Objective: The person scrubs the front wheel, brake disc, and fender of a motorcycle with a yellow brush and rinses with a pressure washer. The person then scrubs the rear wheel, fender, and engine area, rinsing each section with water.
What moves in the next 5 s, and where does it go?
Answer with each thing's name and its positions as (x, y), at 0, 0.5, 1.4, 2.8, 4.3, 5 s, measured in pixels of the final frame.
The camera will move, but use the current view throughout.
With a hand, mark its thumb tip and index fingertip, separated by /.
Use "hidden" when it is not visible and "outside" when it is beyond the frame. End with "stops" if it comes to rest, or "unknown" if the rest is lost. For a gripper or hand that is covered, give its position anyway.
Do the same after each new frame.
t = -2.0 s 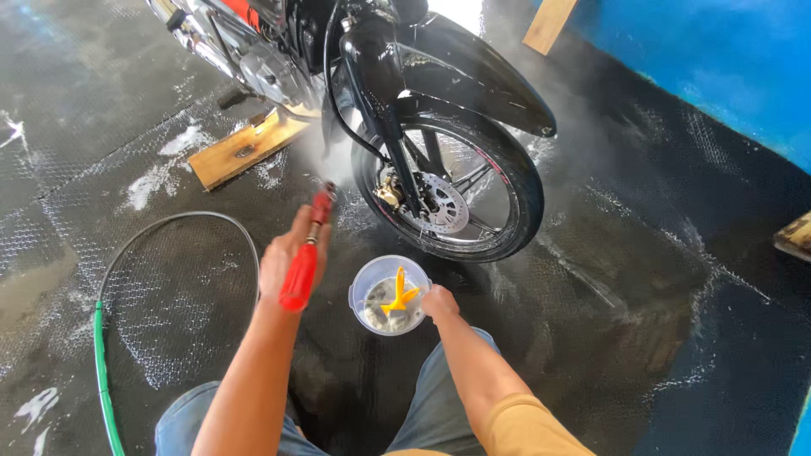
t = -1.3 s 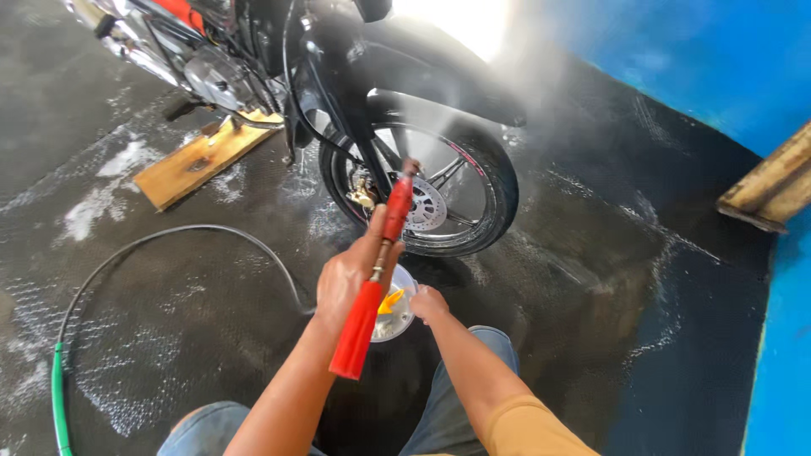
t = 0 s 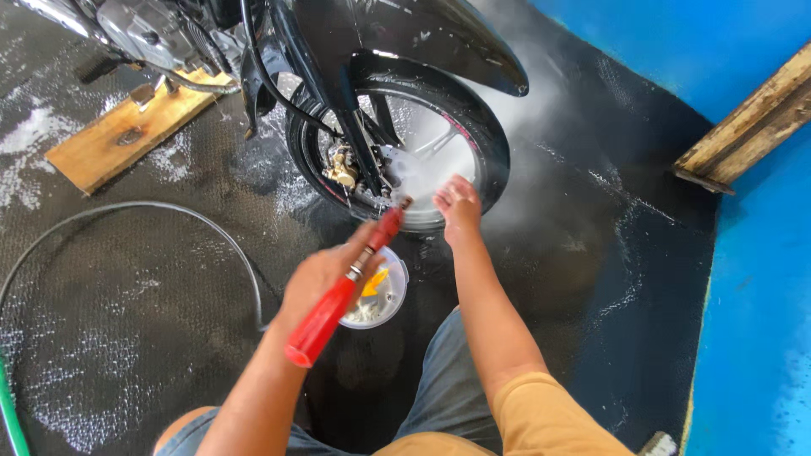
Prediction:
red pressure washer spray gun: (348, 284) (321, 274) (327, 284) (336, 288) (341, 286) (344, 288)
clear plastic bucket: (374, 289) (365, 282) (426, 265) stops
yellow-handled brush: (368, 274) (368, 274) (368, 274) (423, 178) (420, 189) (438, 202)
left hand: (382, 259)/(374, 220) (340, 255)/(322, 234) (342, 266)/(320, 268) (352, 270)/(327, 268) (356, 269)/(332, 268) (359, 268)/(335, 266)
right hand: (451, 184)/(453, 175) (376, 267)/(378, 269) (461, 249)/(465, 245) (424, 180)/(430, 175) (410, 183)/(411, 181) (435, 200)/(435, 198)

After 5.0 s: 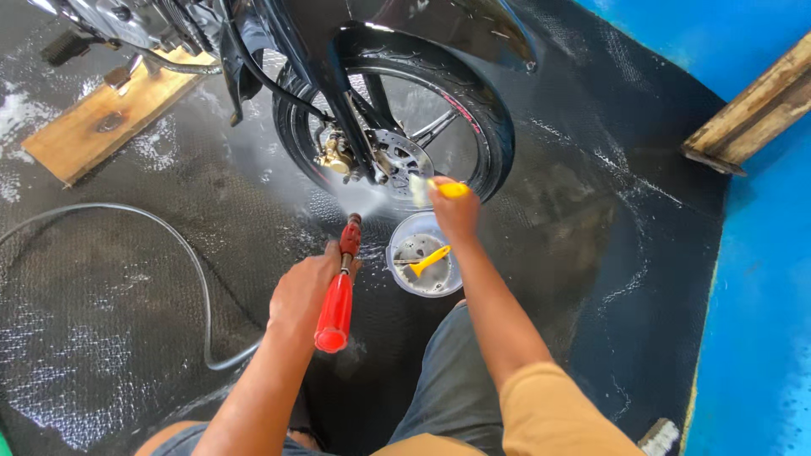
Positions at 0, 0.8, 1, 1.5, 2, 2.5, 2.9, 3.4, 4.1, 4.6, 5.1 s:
red pressure washer spray gun: (342, 281) (354, 266) (359, 277) (348, 266) (342, 271) (328, 280) (334, 279) (325, 280) (329, 275) (334, 276) (326, 266)
yellow-handled brush: (438, 190) (442, 248) (454, 250) (459, 252) (457, 249) (401, 183) (414, 194) (402, 203) (382, 201) (421, 209) (431, 224)
left hand: (357, 261)/(332, 258) (369, 243)/(350, 219) (374, 260)/(355, 244) (360, 246)/(336, 221) (351, 249)/(334, 239) (342, 258)/(322, 237) (347, 260)/(326, 236) (339, 262)/(321, 249) (342, 256)/(323, 247) (349, 258)/(332, 248) (349, 236)/(324, 204)
right hand: (434, 187)/(435, 184) (438, 238)/(445, 243) (448, 239)/(466, 228) (454, 249)/(466, 250) (450, 244)/(464, 240) (404, 182)/(405, 177) (410, 189)/(411, 185) (396, 211)/(398, 201) (380, 212)/(381, 202) (417, 213)/(421, 207) (431, 221)/(434, 218)

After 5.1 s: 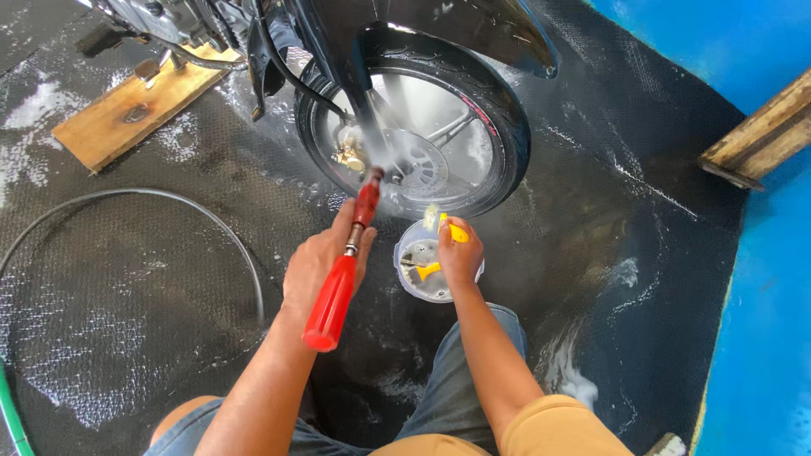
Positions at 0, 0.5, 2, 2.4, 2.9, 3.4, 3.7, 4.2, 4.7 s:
red pressure washer spray gun: (346, 261) (337, 277) (306, 265) (306, 267) (299, 267) (309, 262) (307, 261) (301, 265) (296, 251)
yellow-handled brush: (446, 225) (408, 225) (378, 175) (378, 174) (384, 192) (376, 176) (377, 175) (370, 162) (396, 222)
left hand: (370, 233)/(346, 200) (364, 255)/(348, 229) (325, 241)/(309, 232) (326, 243)/(307, 225) (317, 247)/(307, 233) (327, 242)/(311, 238) (325, 241)/(311, 238) (320, 246)/(307, 238) (321, 217)/(294, 182)
right hand: (446, 223)/(449, 220) (406, 229)/(402, 219) (375, 188)/(378, 177) (374, 192)/(376, 182) (376, 198)/(378, 184) (369, 185)/(372, 174) (368, 180)/(371, 171) (366, 173)/(372, 170) (389, 222)/(394, 217)

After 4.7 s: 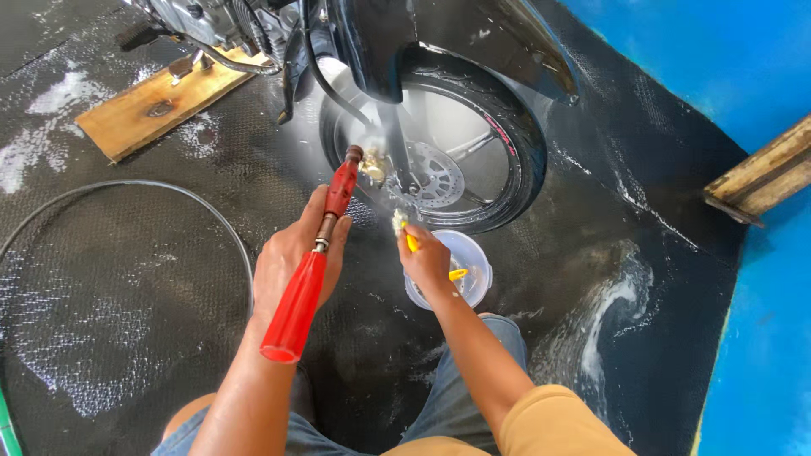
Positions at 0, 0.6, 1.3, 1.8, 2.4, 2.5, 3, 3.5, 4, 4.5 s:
red pressure washer spray gun: (317, 253) (351, 265) (342, 260) (312, 253) (315, 248) (322, 253) (352, 264) (366, 275) (358, 279) (354, 279)
yellow-handled brush: (407, 233) (414, 241) (425, 233) (407, 221) (398, 222) (411, 226) (454, 206) (436, 148) (432, 133) (436, 135)
left hand: (345, 222)/(320, 187) (372, 250)/(357, 227) (373, 235)/(356, 198) (341, 222)/(320, 195) (332, 217)/(303, 182) (345, 230)/(325, 197) (374, 245)/(353, 217) (383, 255)/(362, 225) (375, 258)/(358, 237) (372, 262)/(357, 244)
right hand: (401, 232)/(405, 228) (410, 242)/(414, 239) (421, 237)/(424, 230) (403, 228)/(407, 219) (397, 228)/(400, 219) (409, 229)/(412, 223) (458, 213)/(460, 199) (429, 151)/(436, 142) (428, 134)/(432, 119) (429, 131)/(434, 122)

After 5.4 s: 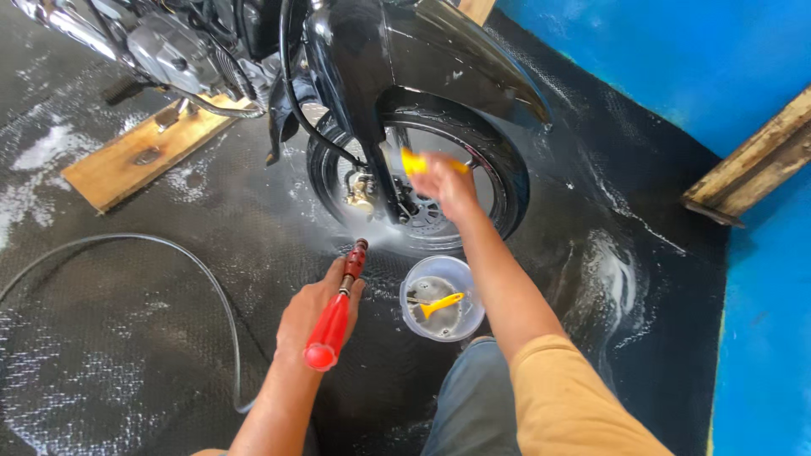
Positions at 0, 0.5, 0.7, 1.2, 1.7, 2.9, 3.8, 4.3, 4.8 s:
red pressure washer spray gun: (341, 301) (339, 304) (337, 299) (388, 256) (399, 252) (362, 288) (357, 297) (376, 293) (378, 299)
yellow-handled brush: (421, 162) (422, 176) (420, 196) (448, 235) (457, 251) (389, 110) (387, 101) (395, 90) (403, 111)
left hand: (359, 283)/(344, 260) (357, 283)/(341, 263) (357, 275)/(337, 247) (381, 247)/(367, 183) (417, 223)/(393, 173) (379, 266)/(358, 225) (375, 272)/(355, 232) (391, 269)/(370, 227) (392, 271)/(371, 229)
right hand: (436, 159)/(427, 159) (425, 170)/(419, 170) (423, 186)/(422, 191) (455, 240)/(451, 236) (474, 254)/(463, 248) (399, 105)/(390, 94) (389, 112)/(391, 106) (386, 88)/(392, 78) (404, 118)/(399, 89)

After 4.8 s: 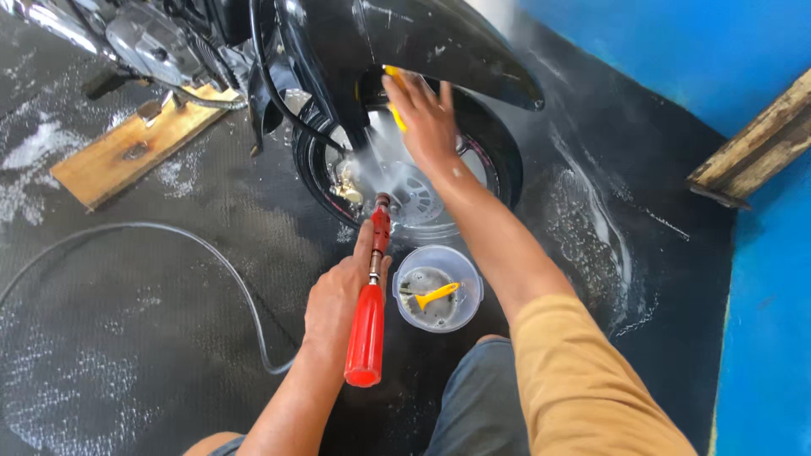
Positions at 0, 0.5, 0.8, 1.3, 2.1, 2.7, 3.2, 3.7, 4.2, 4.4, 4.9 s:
red pressure washer spray gun: (373, 289) (385, 205) (383, 210) (360, 260) (344, 273) (352, 272) (352, 274) (349, 276) (348, 277) (350, 279) (378, 216)
yellow-handled brush: (394, 99) (468, 148) (458, 247) (440, 239) (382, 83) (381, 90) (396, 85) (388, 79) (381, 72) (378, 70) (463, 211)
left hand: (386, 261)/(364, 220) (393, 180)/(362, 146) (394, 184)/(361, 151) (372, 243)/(340, 211) (358, 253)/(326, 221) (365, 251)/(335, 222) (363, 254)/(332, 220) (361, 250)/(332, 221) (359, 249)/(330, 218) (366, 248)/(335, 213) (390, 188)/(356, 145)
right hand: (395, 106)/(389, 76) (465, 191)/(476, 167) (474, 244)/(472, 240) (449, 245)/(450, 235) (416, 97)/(406, 77) (417, 108)/(406, 86) (419, 108)/(411, 84) (378, 84)/(372, 63) (380, 76)/(375, 59) (398, 96)/(391, 77) (474, 244)/(481, 223)

